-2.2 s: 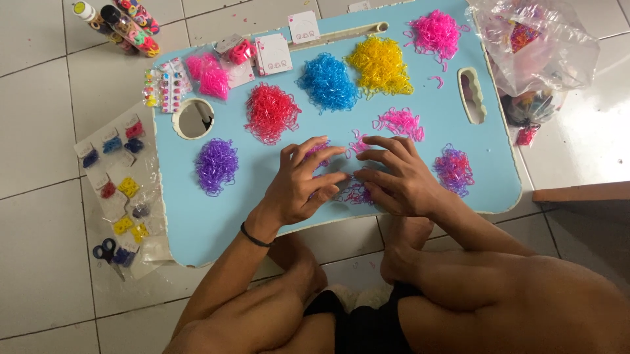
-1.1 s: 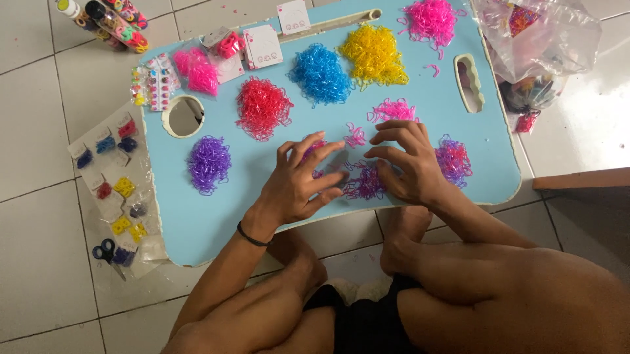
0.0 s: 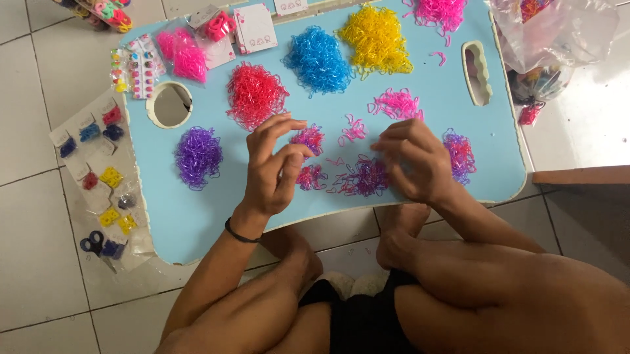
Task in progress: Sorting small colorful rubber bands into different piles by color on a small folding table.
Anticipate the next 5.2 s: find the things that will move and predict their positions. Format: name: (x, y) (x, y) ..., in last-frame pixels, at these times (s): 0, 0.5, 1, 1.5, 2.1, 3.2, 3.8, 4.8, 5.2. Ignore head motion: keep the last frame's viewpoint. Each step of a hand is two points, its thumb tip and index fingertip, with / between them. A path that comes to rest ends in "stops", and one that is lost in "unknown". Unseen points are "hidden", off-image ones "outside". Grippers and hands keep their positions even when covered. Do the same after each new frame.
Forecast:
left hand: (297, 154)/(313, 157) (289, 149)/(305, 148) (289, 149)/(305, 149) (312, 159)/(314, 163) (329, 170)/(327, 169) (322, 165)/(320, 164) (316, 163)/(321, 157) (306, 163)/(326, 139) (301, 163)/(325, 142)
right hand: (390, 156)/(373, 151) (358, 192)/(349, 181) (339, 195)/(327, 178) (344, 190)/(344, 180) (344, 182)/(342, 175) (349, 165)/(339, 158) (338, 174)/(337, 140) (339, 197)/(325, 182) (336, 205)/(322, 187)

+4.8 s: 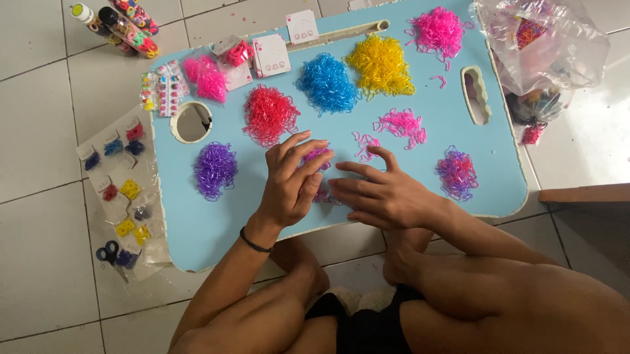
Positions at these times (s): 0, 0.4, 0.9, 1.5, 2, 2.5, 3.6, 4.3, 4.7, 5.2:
left hand: (317, 176)/(335, 154) (312, 176)/(335, 157) (334, 201)/(331, 201) (342, 206)/(340, 198) (342, 206)/(342, 197) (326, 186)/(335, 176) (336, 193)/(337, 192) (340, 192)/(337, 190) (337, 190)/(335, 189) (336, 187)/(336, 181)
right hand: (347, 209)/(334, 194) (344, 216)/(331, 199) (349, 201)/(344, 195) (353, 197)/(354, 193) (354, 197)/(358, 195) (349, 196)/(353, 178) (352, 194)/(349, 186) (350, 192)/(352, 183) (349, 201)/(348, 193) (354, 183)/(356, 178)

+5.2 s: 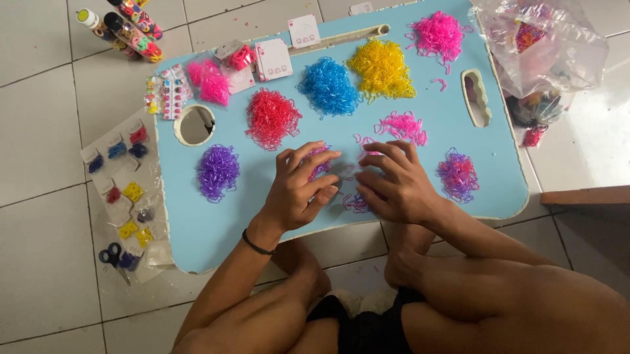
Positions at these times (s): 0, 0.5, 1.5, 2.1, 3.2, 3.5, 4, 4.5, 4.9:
purple and red rubber band bunch: (364, 195) (365, 193) hidden hidden (377, 190) (375, 190) (372, 189) (385, 186) (402, 184)
left hand: (337, 189)/(337, 183) (331, 189)/(340, 184) (308, 172)/(331, 165) (336, 220)/(330, 220) (337, 190)/(333, 197) (335, 187)/(335, 190) (325, 180)/(333, 172) stops
right hand: (355, 184)/(358, 180) (354, 199)/(347, 192) (344, 230)/(338, 203) (351, 222)/(343, 207) (353, 223)/(345, 213) (355, 214)/(355, 210) (356, 216)/(349, 205) (365, 215)/(361, 210) (389, 207)/(383, 203)

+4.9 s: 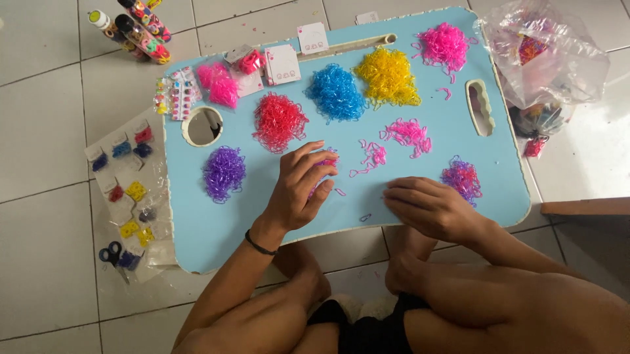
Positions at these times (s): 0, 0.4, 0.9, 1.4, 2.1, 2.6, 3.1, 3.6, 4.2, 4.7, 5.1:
purple and red rubber band bunch: (410, 188) (426, 187) (426, 187) (463, 179) hidden hidden hidden hidden hidden hidden hidden
mixed pink, purple and red rubber band bunch: (324, 168) (324, 168) (324, 168) (324, 168) (324, 168) (324, 168) (327, 182) (339, 182) (335, 173) stops
small cluster of pink rubber bands: (373, 154) (373, 154) (373, 154) (373, 154) (373, 154) (390, 142) hidden hidden hidden hidden hidden
left hand: (331, 183)/(338, 176) (330, 182)/(337, 173) (329, 176)/(336, 172) (331, 177)/(335, 172) (312, 164)/(322, 158) (303, 163)/(313, 152) (343, 185)/(350, 153) (353, 196)/(358, 160) (348, 217)/(346, 172) (351, 233)/(349, 182) (336, 202)/(324, 158)
right hand: (394, 212)/(387, 208) (367, 231)/(355, 224) (443, 184)/(444, 168) (450, 193)/(448, 176) (388, 208)/(378, 184) (372, 192)/(379, 150) (351, 196)/(352, 158) (373, 186)/(363, 166) (383, 184)/(369, 166) stops

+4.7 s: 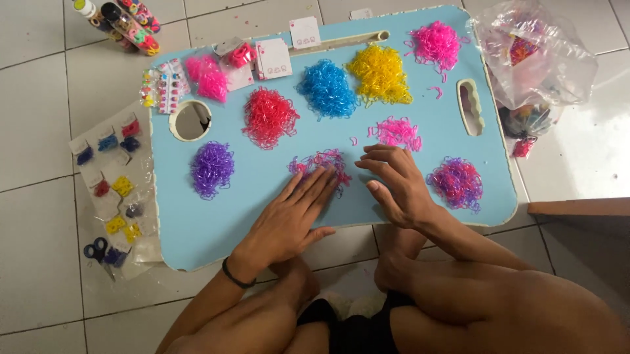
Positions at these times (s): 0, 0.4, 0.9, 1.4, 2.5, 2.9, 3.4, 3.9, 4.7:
left hand: (339, 231)/(338, 180) (324, 200)/(313, 155) (333, 201)/(327, 155) (333, 202)/(337, 167) (334, 203)/(341, 167) (326, 196)/(326, 161) (304, 273)/(440, 293) (254, 283)/(289, 293) (330, 162)/(338, 147)
right hand: (373, 182)/(356, 165) (374, 183)/(355, 165) (349, 195)/(343, 176) (347, 188)/(343, 168) (351, 191)/(348, 182) (347, 184)/(346, 166) (353, 185)/(352, 169) (352, 189)/(346, 172) (343, 190)/(344, 160)

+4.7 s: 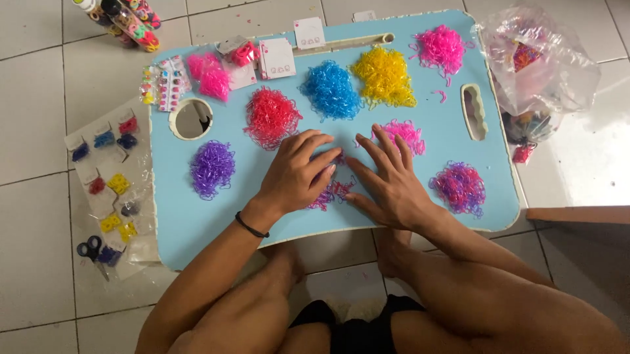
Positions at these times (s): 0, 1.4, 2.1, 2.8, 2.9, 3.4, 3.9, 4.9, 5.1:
left hand: (332, 165)/(340, 149) (316, 165)/(331, 160) (318, 169)/(333, 165) (323, 176)/(336, 171) (321, 177)/(337, 173) (312, 167)/(320, 170) (313, 170)/(326, 168) (320, 179)/(335, 177) (320, 178)/(337, 171)
right hand: (345, 193)/(347, 163) (341, 199)/(339, 169) (346, 195)/(346, 160) (342, 200)/(339, 167) (342, 195)/(344, 161) (344, 199)/(340, 167) (346, 203)/(342, 176) stops

